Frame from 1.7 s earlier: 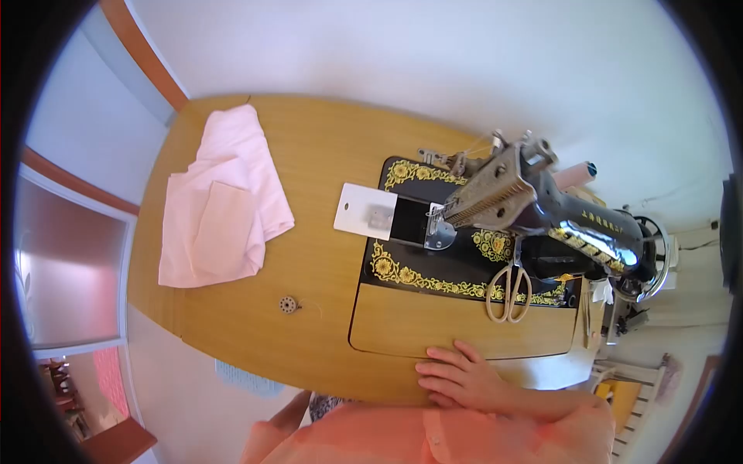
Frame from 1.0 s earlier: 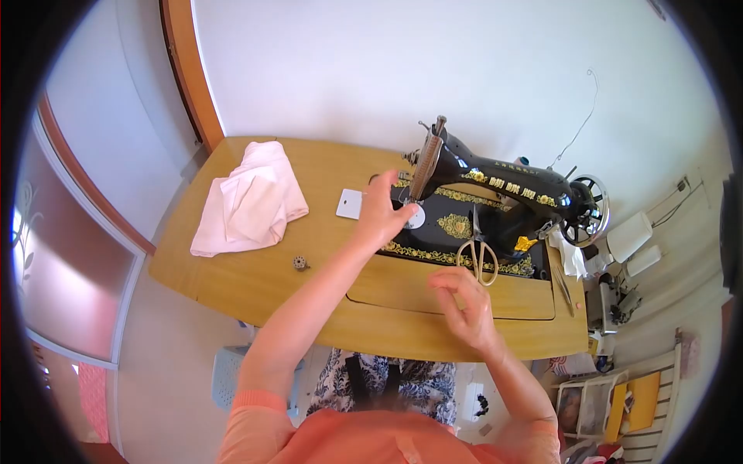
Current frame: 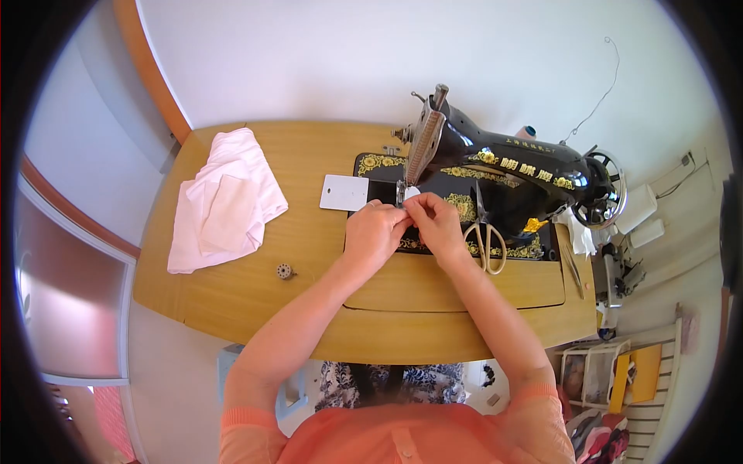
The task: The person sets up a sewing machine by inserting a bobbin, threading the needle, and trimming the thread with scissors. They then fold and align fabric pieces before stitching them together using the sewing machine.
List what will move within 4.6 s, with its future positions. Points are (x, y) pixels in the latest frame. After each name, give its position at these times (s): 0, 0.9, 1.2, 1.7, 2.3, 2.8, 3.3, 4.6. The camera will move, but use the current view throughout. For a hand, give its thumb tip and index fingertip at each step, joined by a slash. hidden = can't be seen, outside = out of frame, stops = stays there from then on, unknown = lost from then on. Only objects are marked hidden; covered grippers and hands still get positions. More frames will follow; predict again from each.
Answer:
metal bobbin case with bobbin: (284, 271) (284, 271) (284, 271) (284, 271) (284, 271) (329, 279) (379, 296) (385, 238)
thin pale sewing thread: (404, 208) (404, 216) (419, 223) (426, 217) (426, 221) hidden hidden hidden
left hand: (409, 222)/(407, 218) (391, 206)/(411, 195) (407, 222)/(423, 217) (412, 230)/(423, 220) (289, 281)/(285, 255) (330, 292)/(323, 241) (374, 302)/(383, 241) (370, 246)/(362, 244)
right hand: (408, 203)/(408, 209) (405, 219)/(402, 226) (416, 224)/(411, 233) (424, 226)/(428, 229) (433, 227)/(436, 228) (383, 273)/(371, 256) (386, 310)/(366, 296) (380, 253)/(382, 227)

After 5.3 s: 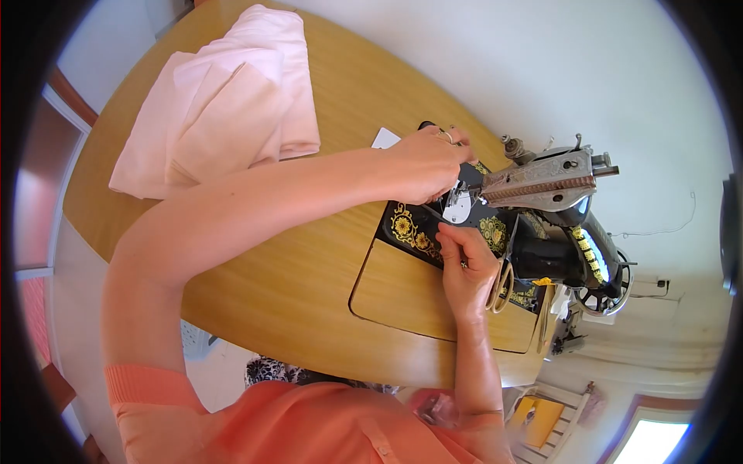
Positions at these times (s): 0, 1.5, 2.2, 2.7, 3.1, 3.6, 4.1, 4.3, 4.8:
thin pale sewing thread: hidden hidden hidden hidden hidden hidden (451, 218) (468, 212) (466, 210)
left hand: (427, 189)/(427, 193) (435, 186)/(443, 189) (438, 191)/(438, 194) (441, 187)/(448, 184) (441, 189)/(444, 186) (439, 189)/(443, 183) (449, 208)/(446, 197) (458, 203)/(460, 197) (452, 209)/(476, 209)
right hand: (443, 235)/(444, 227) (439, 227)/(440, 219) (438, 227)/(439, 218) (438, 227)/(439, 218) (433, 233)/(432, 225) (451, 231)/(449, 227) (454, 233)/(453, 229) (466, 219)/(472, 215) (459, 216)/(462, 214)

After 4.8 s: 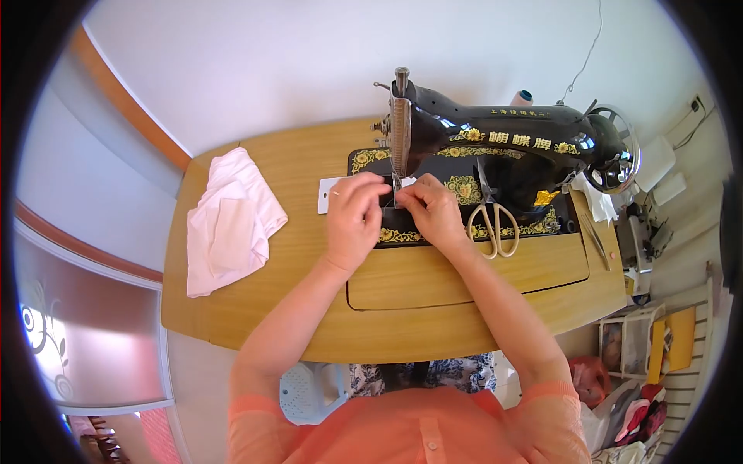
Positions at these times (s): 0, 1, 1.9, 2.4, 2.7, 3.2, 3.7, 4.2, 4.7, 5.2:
scissors with beige handles: (490, 209) (490, 209) (486, 212) (486, 255) (460, 264) (443, 259) (443, 263) (450, 261) (499, 229) (503, 228)
thin pale sewing thread: (394, 193) (425, 237) (424, 227) (423, 221) (421, 220) (416, 218) (416, 223) (417, 227) (413, 218) (411, 214)
left hand: (375, 200)/(384, 188) (419, 238)/(421, 231) (417, 231)/(421, 229) (408, 221)/(413, 219) (406, 219)/(411, 216) (404, 220)/(407, 218) (405, 223)/(408, 223) (408, 227)/(411, 224) (403, 218)/(405, 215) (403, 216)/(402, 214)
right hand: (401, 199)/(404, 196) (432, 239)/(434, 236) (481, 227)/(494, 219) (482, 276)/(481, 252) (462, 288)/(442, 257) (424, 278)/(438, 261) (418, 281)/(442, 272) (423, 277)/(450, 271) (504, 247)/(509, 220) (448, 450)/(424, 430)

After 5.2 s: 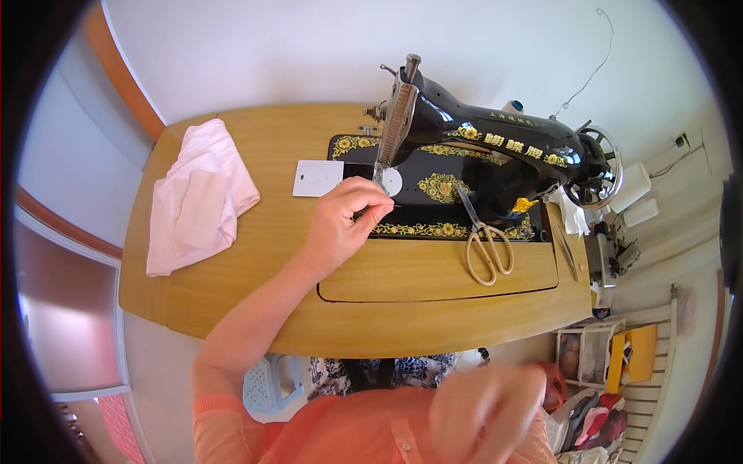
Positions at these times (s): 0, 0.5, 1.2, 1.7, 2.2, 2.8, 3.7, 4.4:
thin pale sewing thread: (396, 205) (396, 209) (390, 180) (383, 195) (380, 196) (379, 187) (378, 177) (376, 175)
left hand: (387, 206)/(387, 203) (389, 211)/(390, 208) (395, 205)/(397, 201) (375, 197)/(374, 196) (376, 195)/(376, 193) (373, 187)/(373, 184) (370, 180)/(371, 176) (368, 179)/(369, 176)
right hand: (456, 448)/(434, 430) (401, 213)/(404, 205) (388, 171)/(387, 181) (390, 209)/(388, 193) (381, 202)/(386, 194) (404, 188)/(408, 188) (400, 212)/(404, 210) (399, 211)/(405, 210)

